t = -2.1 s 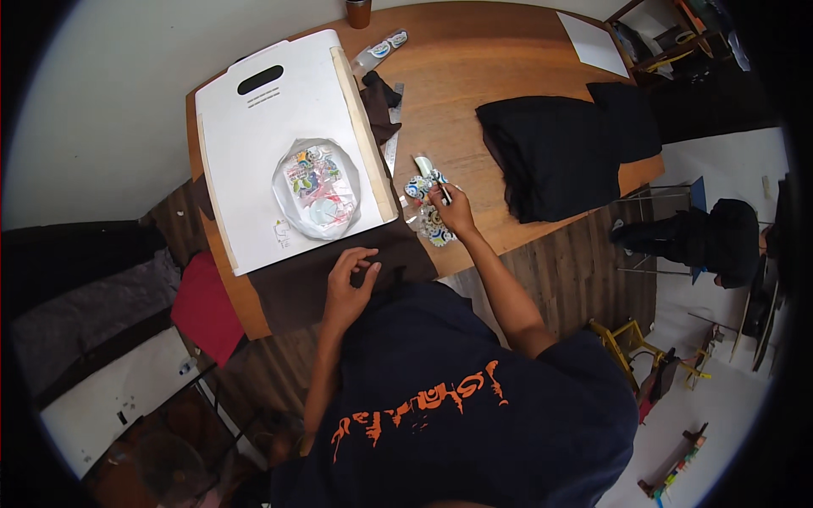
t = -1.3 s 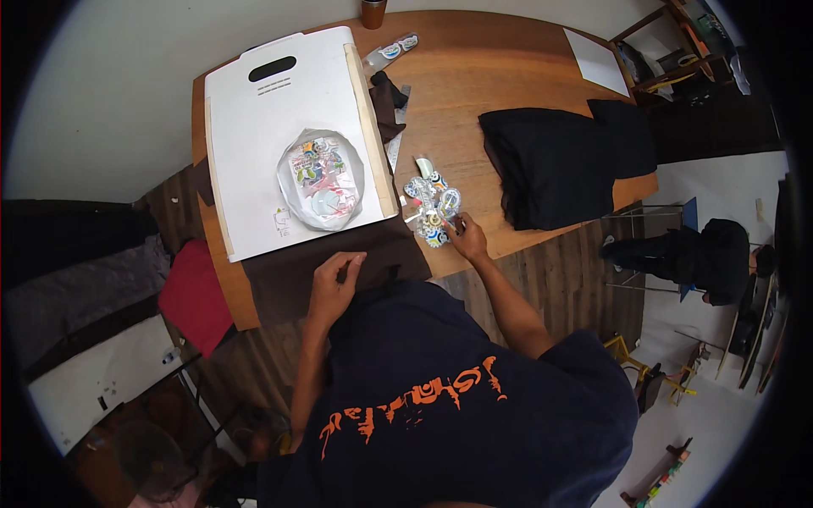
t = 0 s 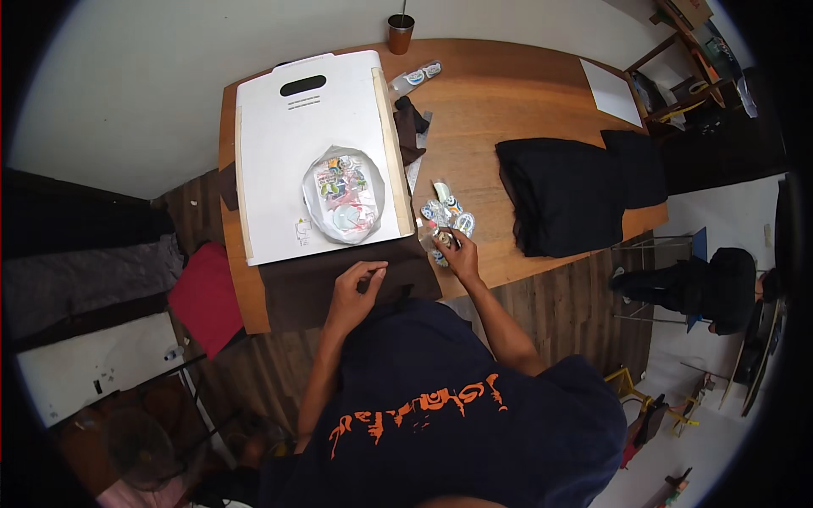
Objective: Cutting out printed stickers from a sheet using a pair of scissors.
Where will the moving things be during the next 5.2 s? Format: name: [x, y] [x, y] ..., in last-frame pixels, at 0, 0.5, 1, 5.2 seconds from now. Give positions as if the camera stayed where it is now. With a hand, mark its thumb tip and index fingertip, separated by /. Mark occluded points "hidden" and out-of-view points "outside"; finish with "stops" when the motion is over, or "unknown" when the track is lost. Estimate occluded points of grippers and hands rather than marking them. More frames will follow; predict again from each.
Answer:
small black scissors (thread snips): [453, 241] [420, 220] [411, 215] hidden
round gold and black sticker: [442, 237] [388, 221] [362, 220] [358, 227]
left hand: [377, 271]/[378, 262] [375, 217]/[373, 210] [355, 223]/[348, 208] [356, 230]/[344, 204]
right hand: [429, 239]/[436, 227] [383, 225]/[391, 195] [378, 207]/[375, 205] unknown

